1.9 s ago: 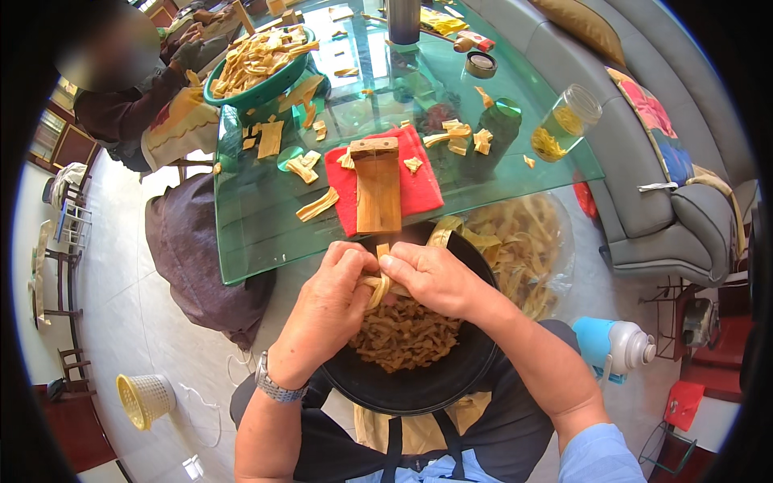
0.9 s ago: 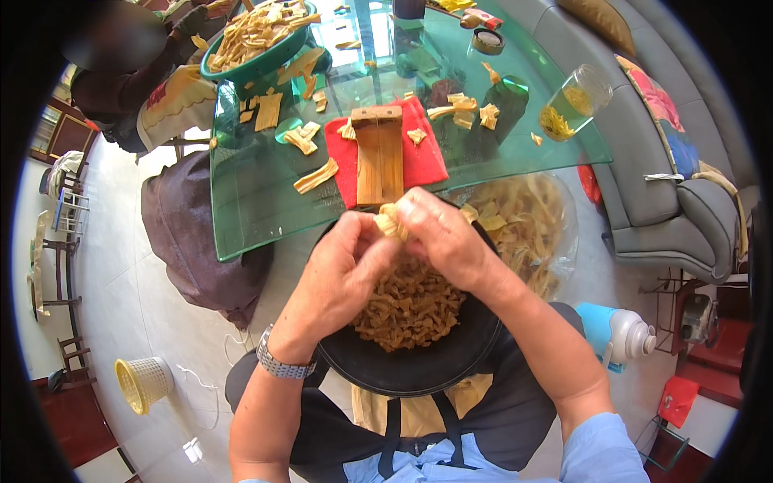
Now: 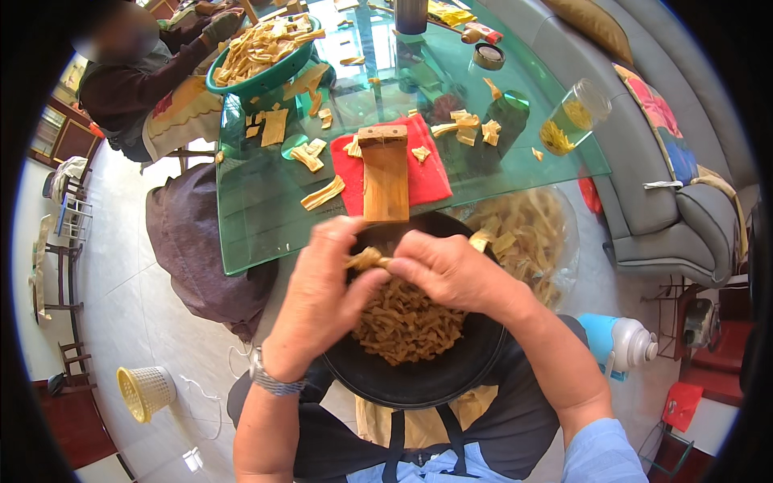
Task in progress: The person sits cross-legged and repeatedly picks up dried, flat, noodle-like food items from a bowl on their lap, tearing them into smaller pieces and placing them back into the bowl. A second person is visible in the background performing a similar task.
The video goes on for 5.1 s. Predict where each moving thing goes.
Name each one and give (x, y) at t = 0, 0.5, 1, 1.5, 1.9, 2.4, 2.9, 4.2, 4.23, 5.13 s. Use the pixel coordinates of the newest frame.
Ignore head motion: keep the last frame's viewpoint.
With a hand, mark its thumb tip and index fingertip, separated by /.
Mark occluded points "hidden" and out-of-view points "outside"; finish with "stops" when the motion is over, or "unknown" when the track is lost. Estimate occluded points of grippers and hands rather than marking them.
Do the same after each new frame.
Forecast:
long pale yellow tofu skin strip: (370, 258) (390, 321) (391, 185) (381, 242) (395, 215) (370, 246) (392, 271) (379, 244) (380, 246) (369, 245)
left hand: (371, 266)/(361, 237) (385, 332)/(364, 342) (368, 193)/(366, 187) (364, 211)/(373, 235) (367, 218)/(398, 228) (413, 269)/(419, 274) (378, 272)/(388, 252) (376, 264)/(351, 245) (385, 266)/(360, 248) (331, 243)/(330, 243)
right hand: (397, 263)/(406, 260) (410, 323)/(422, 316) (420, 192)/(415, 179) (408, 240)/(405, 232) (378, 320)/(358, 311) (389, 261)/(390, 247) (397, 248)/(404, 273) (390, 234)/(384, 244) (389, 235)/(382, 245) (393, 252)/(403, 259)

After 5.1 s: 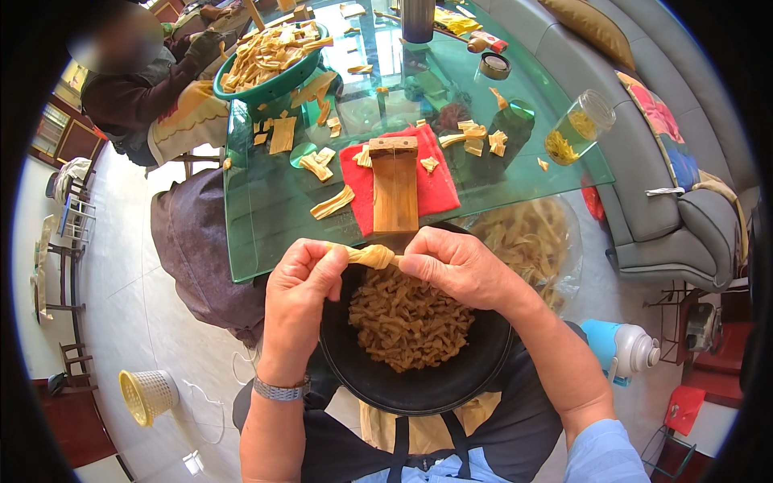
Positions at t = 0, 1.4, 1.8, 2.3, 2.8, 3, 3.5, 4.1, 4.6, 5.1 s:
long pale yellow tofu skin strip: (376, 256) (394, 193) (413, 213) (411, 223) (374, 285) (370, 293) (396, 237) (405, 227) (403, 247) (397, 280)
small tofu skin knot: hidden hidden (367, 202) (360, 226) (367, 245) (363, 250) (359, 265) hidden hidden hidden
left hand: (337, 254)/(336, 255) (373, 201)/(372, 189) (363, 213)/(359, 203) (345, 200)/(375, 198) (353, 208)/(373, 219) (351, 212)/(371, 222) (353, 230)/(373, 235) (374, 239)/(407, 240) (398, 259)/(416, 262) (395, 289)/(396, 289)
right hand: (399, 264)/(409, 270) (430, 197)/(421, 187) (429, 212)/(426, 208) (386, 243)/(386, 220) (368, 290)/(388, 282) (366, 301)/(387, 291) (397, 259)/(388, 250) (386, 335)/(368, 325) (381, 353)/(370, 344) (396, 262)/(409, 267)

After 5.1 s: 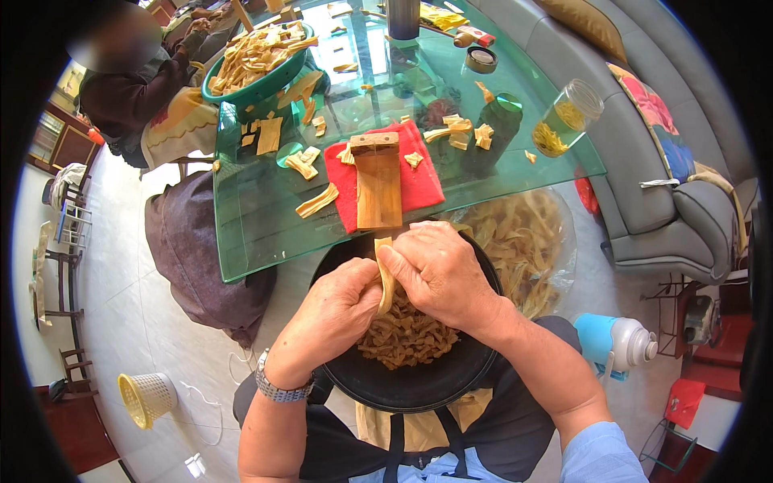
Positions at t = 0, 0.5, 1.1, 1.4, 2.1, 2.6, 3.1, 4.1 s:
long pale yellow tofu skin strip: (385, 275) (382, 286) (381, 256) (381, 255) (386, 260) (372, 250) (359, 263) (396, 355)
left hand: (384, 284)/(386, 285) (370, 283)/(379, 267) (376, 267)/(388, 259) (377, 265)/(365, 257) (377, 269)/(375, 256) (340, 249)/(348, 250) (359, 282)/(357, 240) (391, 373)/(374, 371)
right hand: (383, 258)/(397, 263) (386, 261)/(399, 286) (384, 262)/(393, 258) (394, 245)/(395, 257) (390, 240)/(386, 270) (389, 240)/(395, 252) (379, 272)/(380, 269) (403, 359)/(418, 354)

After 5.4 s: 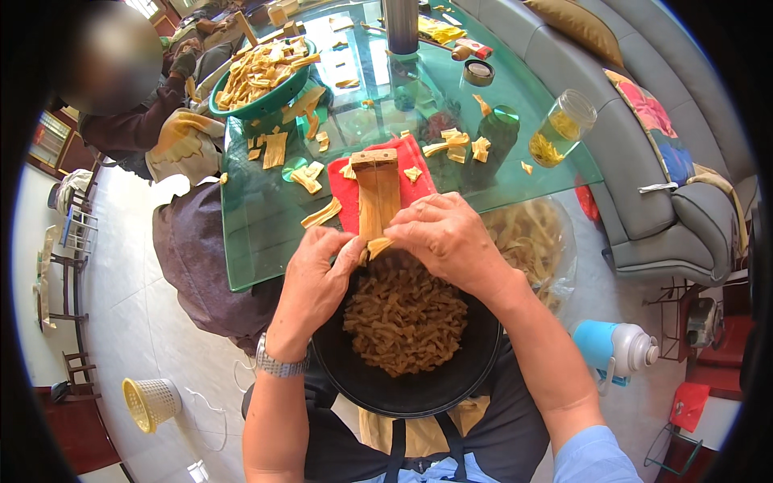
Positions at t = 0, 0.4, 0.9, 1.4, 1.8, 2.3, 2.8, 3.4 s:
long pale yellow tofu skin strip: (379, 246) (409, 239) (390, 231) (381, 272) (401, 270) (401, 267) (393, 275) (409, 262)
left hand: (356, 241)/(358, 248) (353, 259)/(387, 252) (383, 262)/(393, 246) (400, 297)/(399, 300) (385, 279)/(393, 259) (391, 273)/(397, 256) (400, 271)/(408, 254) (391, 259)/(387, 266)
right hand: (405, 243)/(398, 233) (372, 334)/(351, 324) (371, 324)/(365, 314) (384, 269)/(393, 264) (409, 263)/(417, 266) (406, 268)/(408, 274) (401, 271)/(400, 276) (420, 268)/(399, 263)

